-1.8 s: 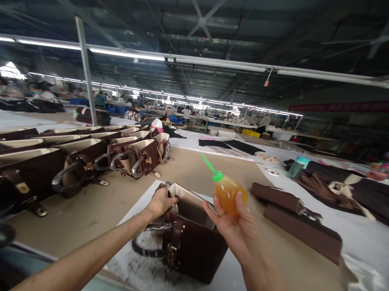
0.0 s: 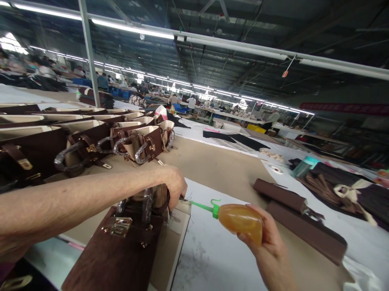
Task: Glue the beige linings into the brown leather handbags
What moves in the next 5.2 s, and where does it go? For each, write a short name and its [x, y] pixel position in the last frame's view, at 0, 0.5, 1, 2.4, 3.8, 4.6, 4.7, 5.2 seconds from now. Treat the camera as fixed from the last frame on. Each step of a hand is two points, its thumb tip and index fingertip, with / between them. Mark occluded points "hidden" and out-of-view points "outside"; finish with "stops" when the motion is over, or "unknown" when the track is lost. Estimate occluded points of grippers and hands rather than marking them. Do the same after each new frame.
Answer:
amber glue squeeze bottle with green nozzle: [239, 221] [239, 222] [235, 229] [219, 262] [216, 226] [212, 230] [211, 232] [211, 238]
brown leather handbag with beige lining: [128, 247] [128, 248] [128, 247] [135, 247] [157, 222] [156, 230] [156, 231] [155, 234]
left hand: [169, 212]/[172, 205] [168, 210]/[173, 206] [166, 205]/[173, 203] [171, 202]/[175, 201] [172, 210]/[171, 203] [160, 224]/[160, 221] [159, 225]/[159, 223] [155, 233]/[155, 231]
right hand: [238, 227]/[248, 208] [236, 232]/[247, 209] [233, 238]/[243, 214] [216, 277]/[223, 244] [217, 231]/[222, 218] [212, 234]/[217, 221] [213, 235]/[217, 222] [212, 241]/[215, 229]

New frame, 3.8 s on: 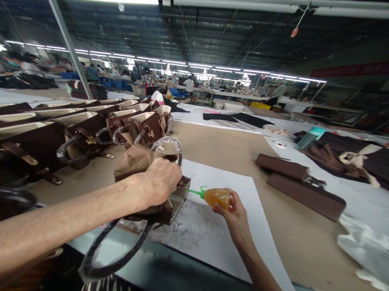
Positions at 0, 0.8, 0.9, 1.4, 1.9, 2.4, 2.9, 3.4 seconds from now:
amber glue squeeze bottle with green nozzle: [218, 198] [214, 202] [213, 203] [214, 209] [212, 222] [212, 239] [214, 236] [216, 228]
brown leather handbag with beige lining: [159, 198] [160, 205] stops
left hand: [172, 187]/[172, 181] [163, 199]/[163, 198] [162, 201]/[162, 199] [159, 207]/[160, 206] [160, 207]/[160, 205] [161, 206]/[159, 204] [161, 206]/[159, 204] [161, 199]/[158, 201]
right hand: [218, 202]/[223, 191] [214, 205]/[218, 194] [214, 206]/[219, 195] [214, 211]/[217, 201] [214, 224]/[215, 211] [214, 245]/[214, 224] [217, 237]/[213, 226] [214, 235]/[221, 218]

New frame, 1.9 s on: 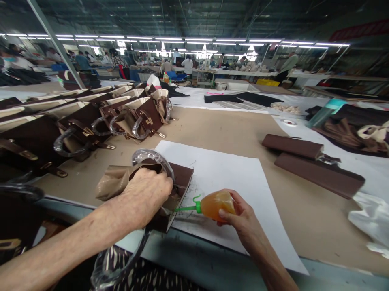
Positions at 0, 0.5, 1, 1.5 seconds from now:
amber glue squeeze bottle with green nozzle: [217, 206] [217, 223] [219, 221] [221, 213]
right hand: [219, 209]/[220, 196] [220, 230]/[219, 209] [222, 222]/[218, 210] [219, 220]/[226, 202]

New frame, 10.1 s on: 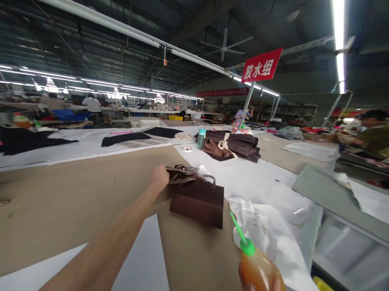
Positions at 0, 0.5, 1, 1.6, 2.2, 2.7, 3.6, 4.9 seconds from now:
brown leather handbag with beige lining: [182, 175] [129, 216] hidden hidden hidden hidden hidden hidden

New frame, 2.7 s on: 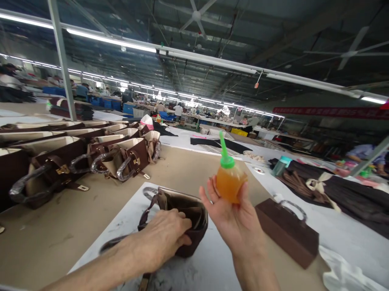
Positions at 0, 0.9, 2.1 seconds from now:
amber glue squeeze bottle with green nozzle: [230, 182] [208, 176] [202, 177]
brown leather handbag with beige lining: [181, 221] [169, 225] hidden
left hand: [187, 236]/[181, 238] [118, 201]/[115, 206] unknown
right hand: [245, 179]/[227, 176] [215, 175]/[210, 173] [209, 174]/[207, 170]

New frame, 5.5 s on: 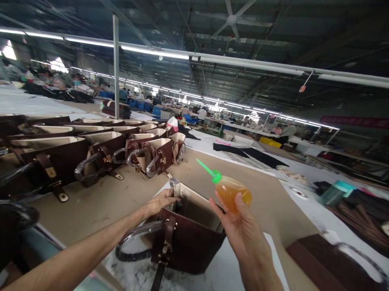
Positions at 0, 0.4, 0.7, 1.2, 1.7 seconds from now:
amber glue squeeze bottle with green nozzle: [232, 193] [267, 233] [290, 274] [288, 284] [282, 277]
brown leather handbag with beige lining: [191, 233] [196, 240] [164, 262] [163, 266] [163, 267]
left hand: [180, 202]/[177, 203] [196, 195]/[196, 192] [195, 215]/[197, 208] [195, 228]/[199, 223] [195, 223]/[198, 223]
right hand: [240, 192]/[236, 188] [284, 230]/[268, 223] [303, 280]/[286, 258] outside/[299, 266] [283, 288]/[294, 262]

